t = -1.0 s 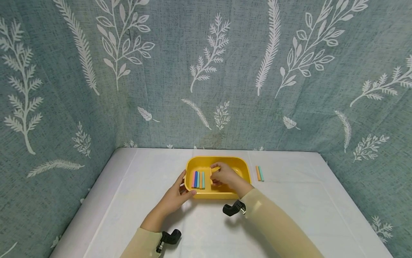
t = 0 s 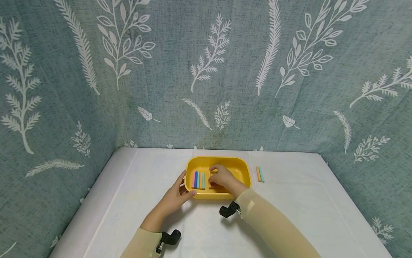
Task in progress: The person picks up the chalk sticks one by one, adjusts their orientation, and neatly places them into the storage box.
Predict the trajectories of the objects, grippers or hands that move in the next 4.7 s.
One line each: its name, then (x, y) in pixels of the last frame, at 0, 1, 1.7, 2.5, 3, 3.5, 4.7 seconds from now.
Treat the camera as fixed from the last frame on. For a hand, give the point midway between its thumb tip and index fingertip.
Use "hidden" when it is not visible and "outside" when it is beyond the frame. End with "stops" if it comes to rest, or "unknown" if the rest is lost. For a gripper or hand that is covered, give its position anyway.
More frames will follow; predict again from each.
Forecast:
right hand: (203, 175) (204, 174) (216, 166) (239, 164) (249, 165) (255, 168) (254, 169)

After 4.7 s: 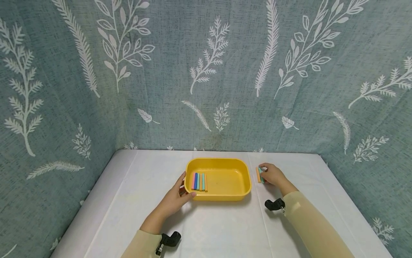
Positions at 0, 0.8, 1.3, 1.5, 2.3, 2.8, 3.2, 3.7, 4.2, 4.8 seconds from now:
mint green chalk stick: (262, 176) (265, 177) (266, 174) (265, 171) (251, 167) (237, 169) (226, 171) (217, 175) (213, 180) (211, 181)
right hand: (254, 170) (258, 172) (260, 169) (258, 167) (244, 160) (231, 163) (219, 166) (210, 171) (206, 175) (205, 177)

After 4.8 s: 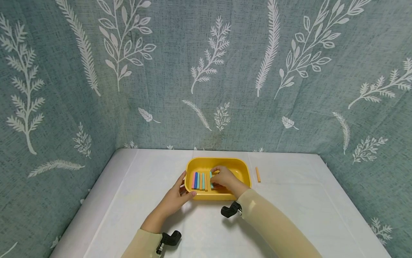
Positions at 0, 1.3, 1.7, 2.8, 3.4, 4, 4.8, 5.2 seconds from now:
right hand: (205, 176) (207, 172) (213, 168) (238, 165) (247, 164) (253, 165) (251, 170) (251, 171)

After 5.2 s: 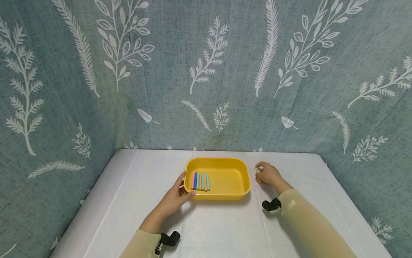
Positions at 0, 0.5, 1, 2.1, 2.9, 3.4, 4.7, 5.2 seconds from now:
orange chalk stick: (257, 175) (259, 175) (261, 173) (257, 170) (245, 168) (232, 169) (213, 179) (212, 180)
right hand: (251, 171) (251, 171) (253, 168) (249, 164) (238, 162) (225, 164) (207, 174) (206, 176)

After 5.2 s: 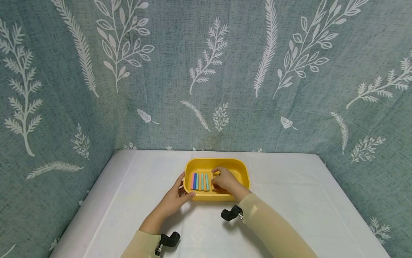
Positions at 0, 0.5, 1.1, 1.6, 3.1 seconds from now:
right hand: (206, 177) (206, 177) (206, 177) (207, 173) (241, 169)

